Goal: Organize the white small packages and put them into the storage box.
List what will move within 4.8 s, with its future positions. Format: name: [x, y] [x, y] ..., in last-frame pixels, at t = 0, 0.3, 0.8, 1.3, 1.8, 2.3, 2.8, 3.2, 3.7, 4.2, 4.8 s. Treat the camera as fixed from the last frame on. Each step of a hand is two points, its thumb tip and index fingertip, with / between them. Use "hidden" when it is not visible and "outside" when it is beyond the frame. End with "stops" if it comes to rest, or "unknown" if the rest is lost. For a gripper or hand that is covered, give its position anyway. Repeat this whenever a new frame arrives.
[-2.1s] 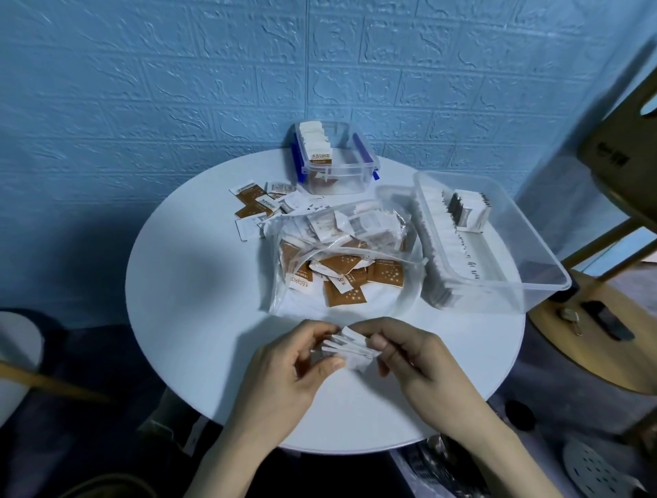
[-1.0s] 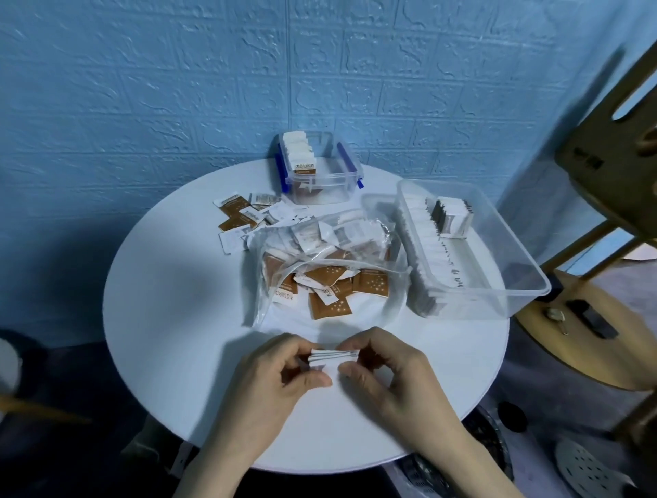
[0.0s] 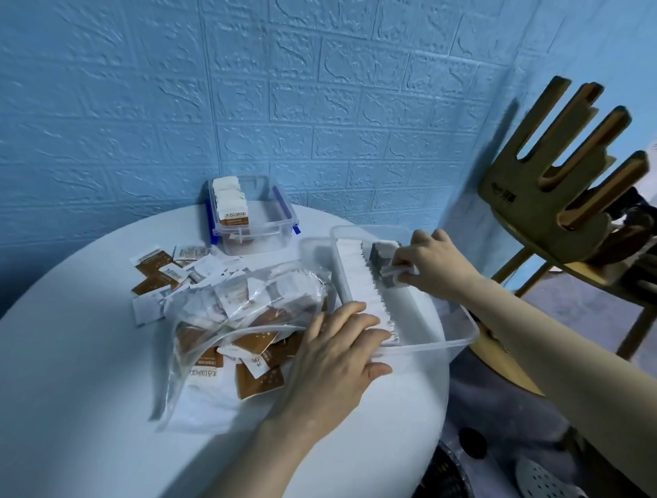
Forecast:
left hand: [390, 363]/[383, 336] [389, 363]/[383, 337] [386, 366]/[384, 339] [333, 322]/[329, 290] [187, 289]/[182, 321] [151, 275]/[163, 281] [142, 300]/[131, 285] [198, 404]/[200, 359] [142, 450]/[146, 424] outside/[195, 468] outside
right hand: [398, 270]/[395, 260] [418, 279]/[415, 270] [413, 278]/[410, 262] [377, 270]/[380, 254] [257, 374]/[257, 355] [250, 404]/[258, 358] [221, 427]/[245, 337] [247, 425]/[234, 388] outside/[239, 462] outside/[250, 478] outside/[244, 468]

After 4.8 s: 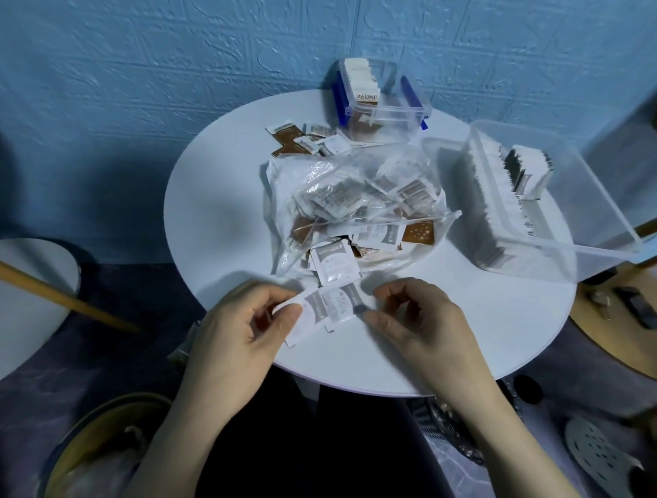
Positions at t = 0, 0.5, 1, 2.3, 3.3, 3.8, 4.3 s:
stack of white packets: [320, 309] [322, 302] [345, 304] [313, 297] [312, 303] [310, 290] [358, 296]
left hand: [303, 307]/[304, 299] [302, 302]/[299, 300] [333, 300]/[328, 299] [312, 313]/[310, 286] [315, 319]/[316, 292] [314, 304]/[312, 283] [346, 296]/[354, 270]
right hand: [360, 314]/[374, 301] [343, 305]/[375, 318] [338, 332]/[327, 303] [350, 268]/[368, 273] [321, 278]/[321, 250] [395, 286]/[401, 296] [377, 302]/[392, 300]

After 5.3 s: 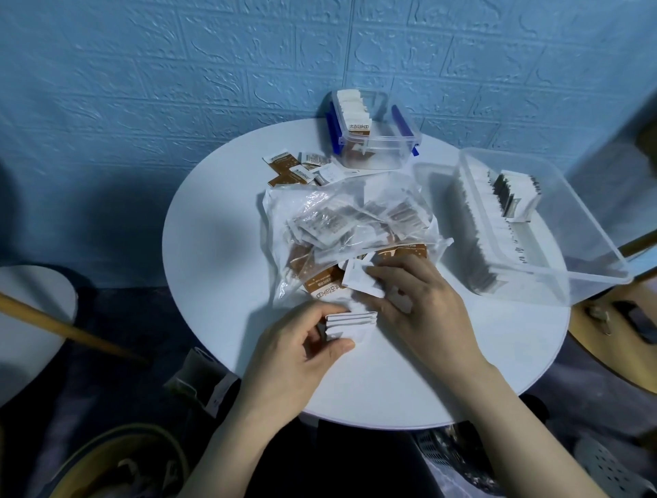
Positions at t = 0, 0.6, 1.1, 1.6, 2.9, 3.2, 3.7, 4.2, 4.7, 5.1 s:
stack of white packets: [351, 327] [347, 316] [346, 319] [357, 328] [402, 336] [543, 286] [570, 216] [564, 227] [531, 207] [524, 205]
single white packet: [362, 277] [380, 283] stops
left hand: [354, 342]/[351, 310] [349, 339]/[348, 306] [351, 340]/[349, 302] [354, 354]/[352, 308] [396, 362]/[403, 319] [532, 307]/[535, 267] [562, 232]/[535, 186] [547, 240]/[539, 210] [524, 271]/[518, 256] [519, 272]/[517, 261]
right hand: [363, 291]/[368, 271] [385, 338]/[396, 307] [395, 349]/[417, 340] [372, 347]/[397, 352] [401, 353]/[418, 329] [537, 308]/[540, 280] [565, 237]/[561, 216] [544, 245]/[547, 221] [528, 211]/[527, 201] [527, 208]/[533, 187]

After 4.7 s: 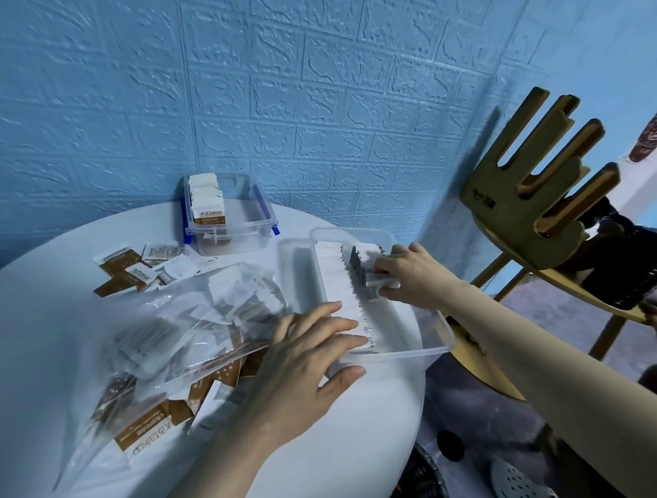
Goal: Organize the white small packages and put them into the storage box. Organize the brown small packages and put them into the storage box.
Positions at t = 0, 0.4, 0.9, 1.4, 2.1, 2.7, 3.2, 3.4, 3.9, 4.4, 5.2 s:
single white packet: [214, 408] [214, 408] [214, 408] [214, 408] [214, 408] [214, 408] [214, 408] [214, 408] [213, 412] [222, 450] outside
left hand: [364, 362]/[363, 342] [362, 363]/[363, 346] [358, 365]/[363, 346] [357, 364]/[362, 347] [357, 367]/[363, 348] [341, 425]/[350, 380] [162, 488]/[180, 449] [158, 465]/[177, 435] [152, 455]/[153, 408] [156, 474]/[170, 404] [191, 480]/[190, 422]
right hand: [378, 282]/[376, 271] [378, 277]/[379, 257] [377, 278]/[381, 256] [373, 279]/[374, 255] [377, 295]/[382, 268] [379, 274]/[367, 263] [364, 274]/[357, 243] [302, 331]/[304, 310] [195, 422]/[219, 367] [181, 453]/[184, 407] [221, 435]/[233, 373]

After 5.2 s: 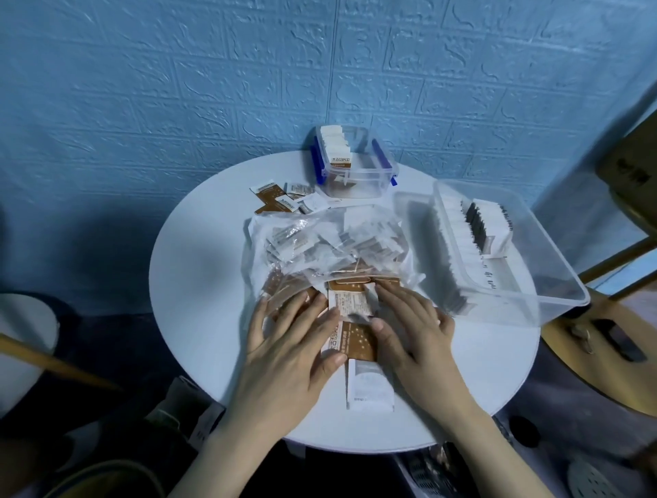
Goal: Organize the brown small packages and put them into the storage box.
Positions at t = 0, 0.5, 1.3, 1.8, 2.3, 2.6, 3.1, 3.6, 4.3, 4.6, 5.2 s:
stack of brown packets: [351, 340] [354, 358] [345, 375] [315, 331] [315, 332] [313, 334] [324, 342] [320, 330] [303, 326] [303, 327] [313, 329]
single white packet: [371, 385] [411, 340] stops
left hand: [341, 347]/[331, 314] [344, 377]/[345, 362] [339, 376]/[322, 349] [322, 336]/[320, 314] [319, 337]/[317, 312] [313, 325]/[320, 310] [327, 346]/[325, 325] [331, 347]/[322, 317] [300, 321]/[302, 302] [311, 338]/[308, 314] [324, 337]/[311, 314]
right hand: [371, 318]/[372, 281] [400, 354]/[406, 318] [362, 367]/[367, 360] [355, 312]/[360, 305] [368, 300]/[367, 300] [375, 318]/[362, 317] [370, 328]/[366, 315] [362, 340]/[362, 348] [340, 352]/[350, 328] [374, 307]/[370, 320] [349, 332]/[353, 356]

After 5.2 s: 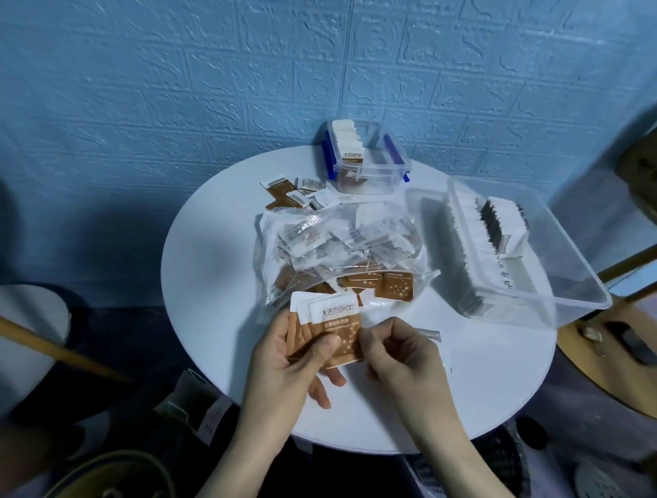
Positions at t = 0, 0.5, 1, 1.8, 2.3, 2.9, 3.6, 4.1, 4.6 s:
stack of brown packets: [326, 328] [310, 286] [300, 287] [336, 331] [322, 321] [335, 332] [320, 320] [323, 322] [337, 343]
left hand: [338, 336]/[324, 311] [311, 289]/[307, 277] [303, 289]/[297, 276] [341, 332]/[337, 312] [330, 325]/[323, 304] [333, 333]/[327, 312] [335, 330]/[315, 302] [344, 328]/[318, 306] [353, 371]/[329, 319]
right hand: [362, 331]/[366, 355] [346, 301]/[354, 265] [349, 307]/[341, 278] [370, 328]/[386, 296] [398, 319]/[412, 285] [363, 339]/[376, 344] [363, 332]/[387, 311] [421, 333]/[424, 342] [340, 376]/[361, 341]

